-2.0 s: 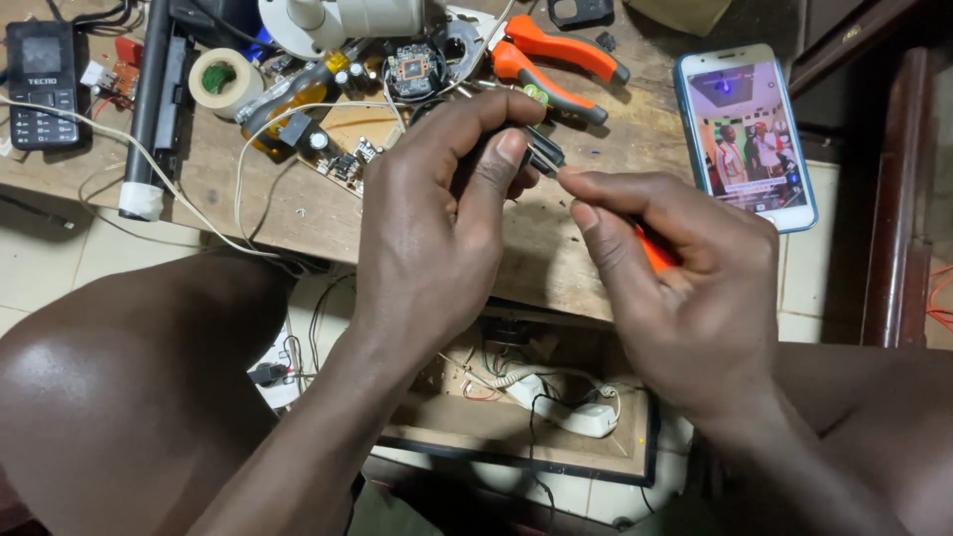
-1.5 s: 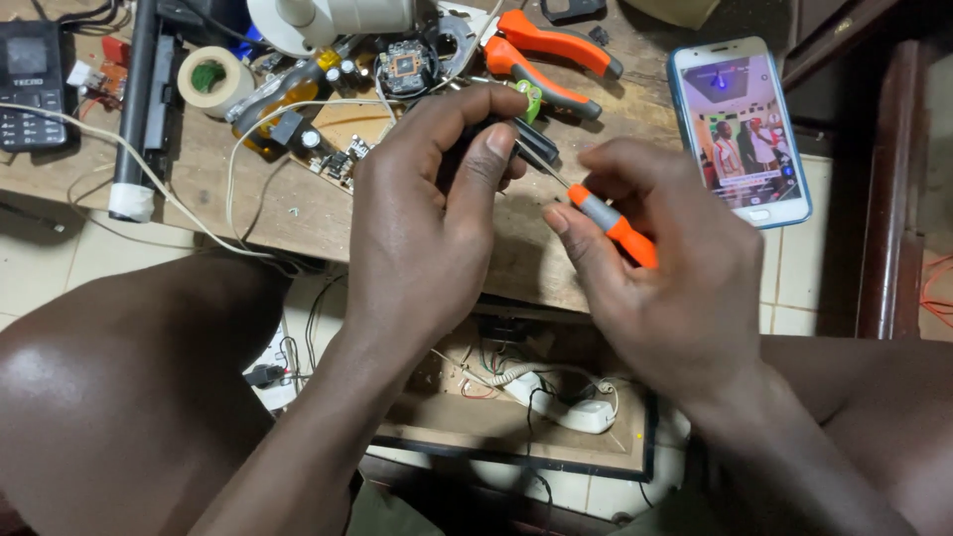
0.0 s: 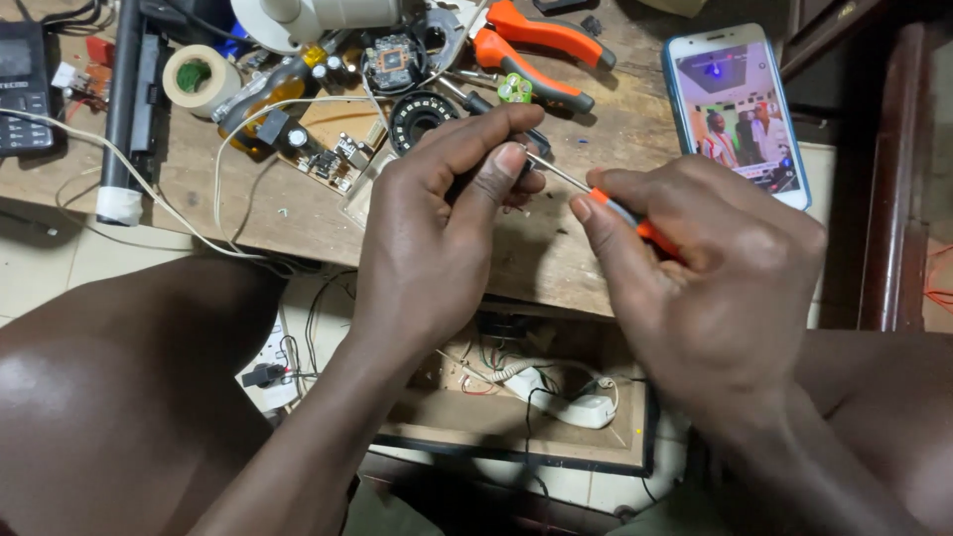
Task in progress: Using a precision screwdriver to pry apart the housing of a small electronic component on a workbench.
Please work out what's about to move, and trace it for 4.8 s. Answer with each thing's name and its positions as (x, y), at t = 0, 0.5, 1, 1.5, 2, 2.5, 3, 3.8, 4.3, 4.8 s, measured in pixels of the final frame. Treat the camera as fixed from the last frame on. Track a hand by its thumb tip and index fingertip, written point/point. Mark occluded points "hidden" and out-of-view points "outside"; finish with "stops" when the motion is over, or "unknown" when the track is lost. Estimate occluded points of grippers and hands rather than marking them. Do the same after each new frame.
orange and grey precision screwdriver: (616, 210) (590, 203) (614, 205) (608, 205) (617, 206) (610, 197) (613, 192) stops
small black lens holder housing: (479, 170) (481, 157) (476, 156) (469, 155) (468, 155) (467, 154) (471, 154) (476, 154) (493, 158) (495, 157)
left hand: (517, 151)/(538, 110) (514, 141)/(543, 102) (510, 139)/(539, 102) (506, 139)/(534, 107) (504, 143)/(532, 109) (503, 140)/(531, 108) (504, 141)/(529, 107) (502, 138)/(529, 102) (499, 134)/(526, 104) (497, 130)/(527, 105)
right hand: (578, 194)/(592, 178) (581, 209)/(555, 246) (572, 194)/(591, 170) (589, 187)/(588, 178) (589, 184)/(587, 205) (569, 193)/(594, 164) (594, 183)/(611, 168) (566, 191)/(597, 169) (578, 181)/(599, 165) (582, 179)/(608, 165)

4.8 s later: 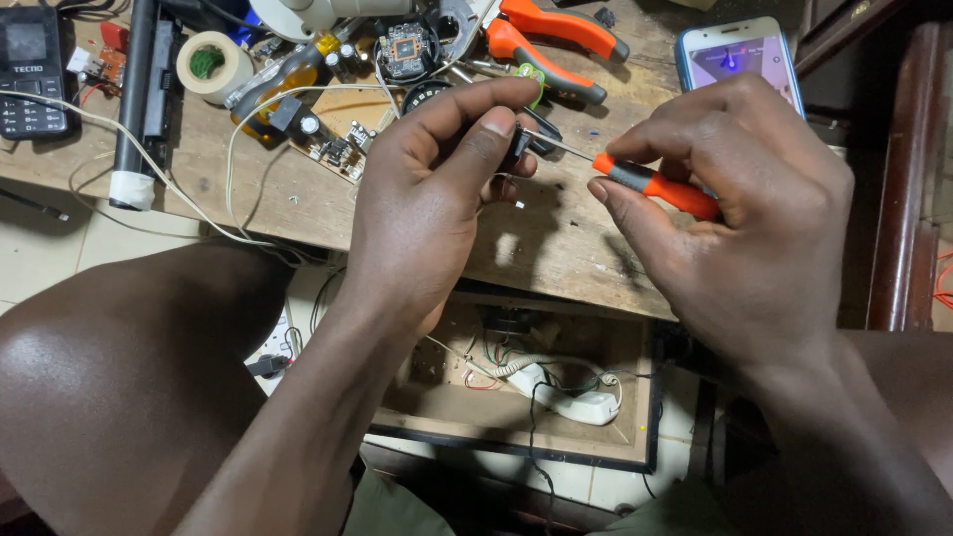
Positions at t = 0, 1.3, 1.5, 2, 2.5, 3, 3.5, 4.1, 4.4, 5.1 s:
orange and grey precision screwdriver: (627, 174) (642, 161) (640, 162) (637, 158) (636, 155) (643, 153) (640, 139) (624, 147) (624, 143) (609, 161)
small black lens holder housing: (506, 144) (506, 142) (505, 143) (508, 144) (504, 141) (503, 150) (532, 157) (560, 181) (556, 179) (493, 141)
flat black filter module with red wires: (518, 144) (513, 139) (512, 140) (515, 141) (510, 138) (510, 145) (542, 159) (565, 173) (563, 170) (515, 141)
left hand: (509, 116)/(539, 92) (499, 113)/(527, 83) (501, 114)/(529, 83) (505, 114)/(532, 87) (498, 115)/(527, 84) (501, 121)/(528, 93) (531, 143)/(551, 110) (558, 167)/(585, 135) (548, 164)/(570, 133) (507, 163)/(518, 99)
right hand: (593, 168)/(620, 154) (610, 140)/(648, 140) (607, 142)/(646, 141) (601, 147)/(647, 136) (605, 149)/(640, 137) (611, 145)/(647, 131) (586, 156)/(569, 162) (579, 177)/(579, 184) (582, 159)/(586, 186) (596, 174)/(603, 175)

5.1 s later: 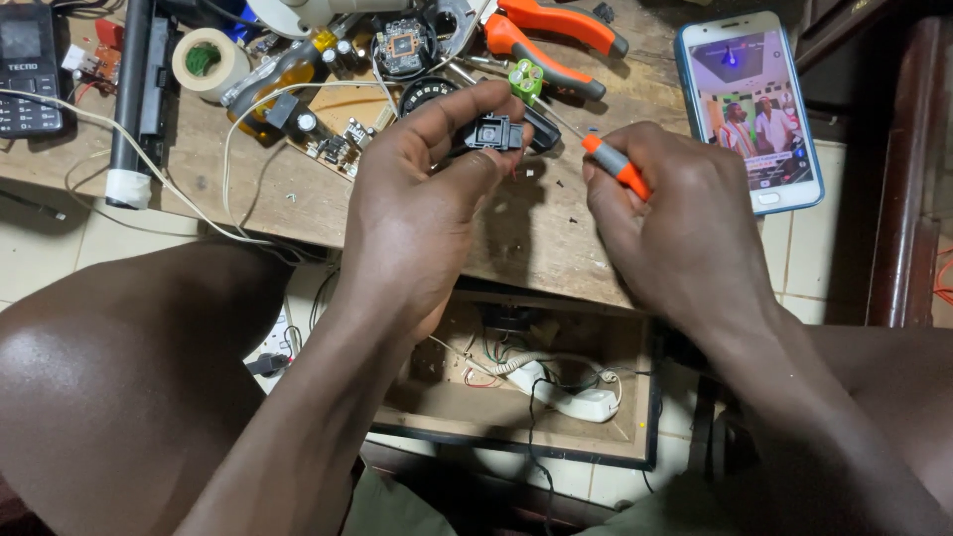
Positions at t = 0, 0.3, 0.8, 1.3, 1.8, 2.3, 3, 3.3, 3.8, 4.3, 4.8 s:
orange and grey precision screwdriver: (608, 156) (628, 141) (648, 131) (673, 119) (668, 120) (644, 144) (655, 133) (676, 121) (675, 126) (657, 144) (636, 161)
small black lens holder housing: (490, 136) (521, 144) (522, 142) (520, 173) (513, 202) hidden hidden hidden hidden hidden hidden
flat black filter module with red wires: (512, 136) (545, 145) (566, 145) (581, 134) (575, 138) (562, 159) (564, 151) (575, 139) (572, 134) (569, 145) (560, 139)
left hand: (505, 158)/(516, 93) (528, 165)/(547, 97) (531, 163)/(553, 105) (500, 195)/(538, 140) (541, 134)/(548, 105) (543, 150)/(557, 129) (540, 152)/(552, 118) (543, 142)/(559, 101) (541, 137)/(556, 136) (540, 142)/(553, 118) (541, 133)/(554, 89)
right hand: (595, 169)/(601, 170) (551, 175)/(571, 128) (576, 161)/(586, 138) (588, 153)/(608, 120) (581, 160)/(603, 128) (562, 181)/(581, 143) (571, 172)/(590, 135) (584, 162)/(602, 128) (579, 156)/(608, 120) (579, 158)/(598, 135) (559, 185)/(569, 118)

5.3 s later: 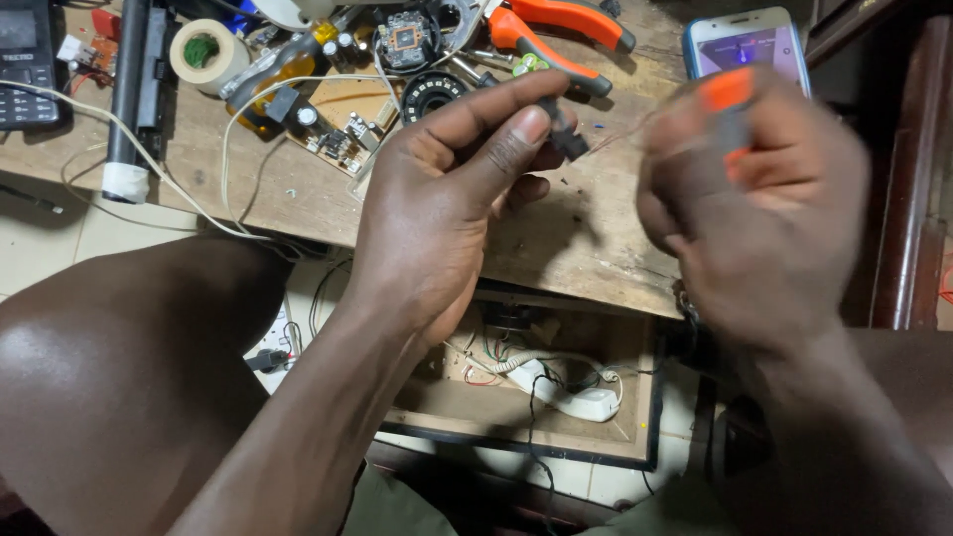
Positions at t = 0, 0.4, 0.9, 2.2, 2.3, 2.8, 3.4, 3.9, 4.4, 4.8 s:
orange and grey precision screwdriver: (730, 119) (725, 109) (747, 163) (613, 231) (609, 229) (738, 135) (714, 125) stops
flat black filter module with red wires: (561, 131) (594, 173) (553, 150) (574, 131) (569, 133) (555, 135) (562, 160) (558, 163) (570, 172) (571, 174)
left hand: (544, 123)/(561, 81) (573, 157)/(595, 142) (539, 145)/(540, 113) (551, 148)/(559, 121) (541, 147)/(552, 122) (535, 133)/(525, 117) (537, 158)/(544, 144) (537, 163)/(555, 149) (552, 174)/(563, 159) (557, 177)/(555, 168)
right hand: (657, 109)/(658, 150) (684, 91)/(669, 161) (829, 65)/(736, 141) (570, 233)/(586, 230) (566, 231)/(586, 225) (603, 134)/(678, 165) (580, 162)/(673, 177) (582, 163)/(678, 181) stops

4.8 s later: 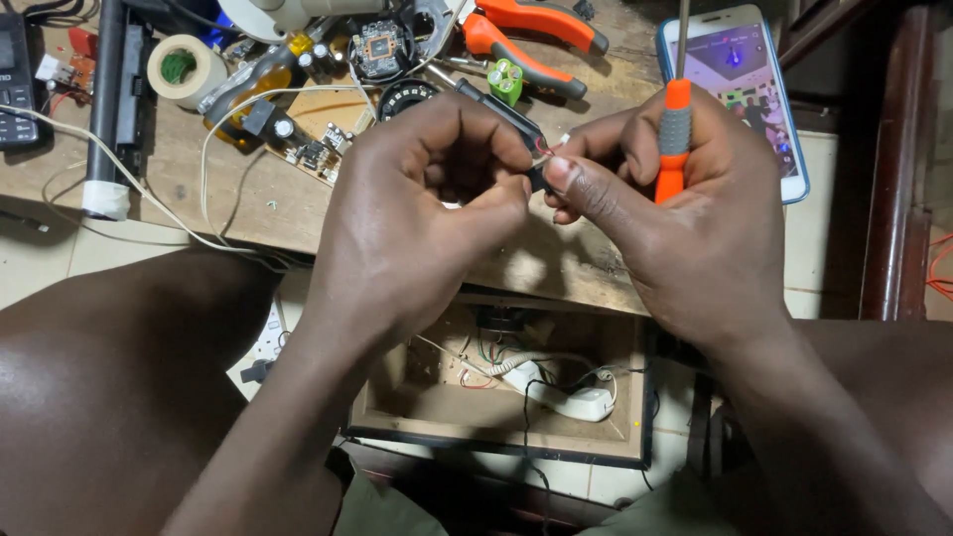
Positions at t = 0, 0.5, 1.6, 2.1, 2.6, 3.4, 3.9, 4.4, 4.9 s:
orange and grey precision screwdriver: (676, 124) (669, 121) (691, 121) (712, 100) (688, 123) (712, 103) (702, 109) (712, 119) (646, 281)
flat black filter module with red wires: (538, 177) (539, 184) (537, 185) (551, 158) (545, 182) (558, 151) (547, 147) (493, 139) (480, 120)
left hand: (525, 180)/(522, 172) (514, 185)/(527, 182) (515, 171)/(498, 145) (519, 159)/(514, 134) (540, 168)/(533, 155) (538, 173)/(538, 133) (521, 157)/(534, 110) (487, 138)/(500, 93) (473, 140)/(475, 74)
right hand: (555, 166)/(642, 180) (552, 171)/(652, 184) (568, 167)/(675, 194) (581, 146)/(668, 171) (562, 177)/(660, 195) (595, 139)/(673, 171) (578, 159)/(671, 188) (607, 203)/(710, 197) unknown

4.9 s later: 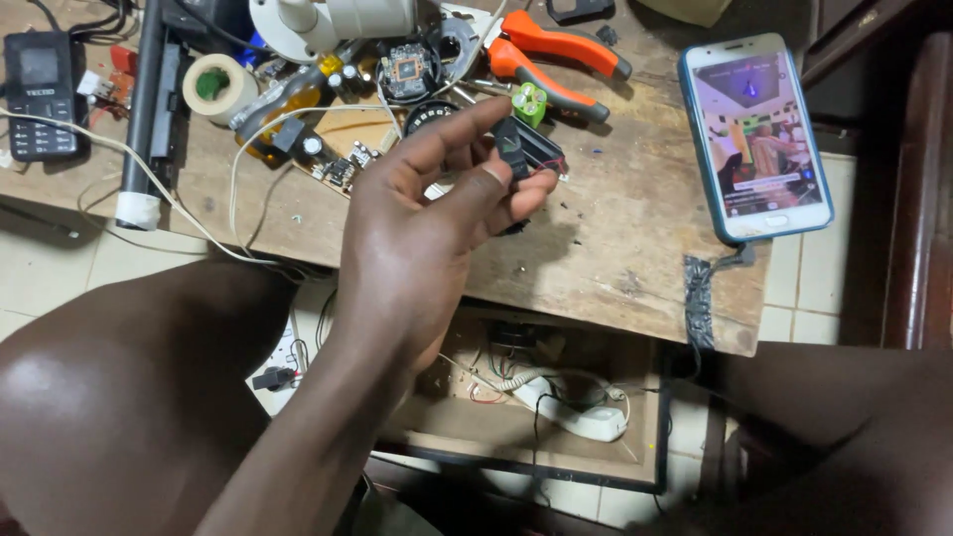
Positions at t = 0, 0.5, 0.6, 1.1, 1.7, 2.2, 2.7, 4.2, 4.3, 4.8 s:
orange and grey precision screwdriver: (681, 316) (609, 488) (594, 524) (731, 162) (713, 172) (722, 165) (734, 158) (726, 164) (727, 167) (722, 160)
flat black filter module with red wires: (511, 149) (517, 157) (527, 158) (574, 197) (579, 211) (582, 212) (591, 211) (579, 209) stops
left hand: (504, 168)/(506, 104) (518, 184)/(513, 101) (525, 189)/(520, 109) (572, 226)/(590, 147) (567, 241)/(596, 164) (578, 235)/(594, 165) (585, 234)/(602, 172) (565, 221)/(563, 168) (569, 218)/(567, 178) (566, 211)/(578, 188)

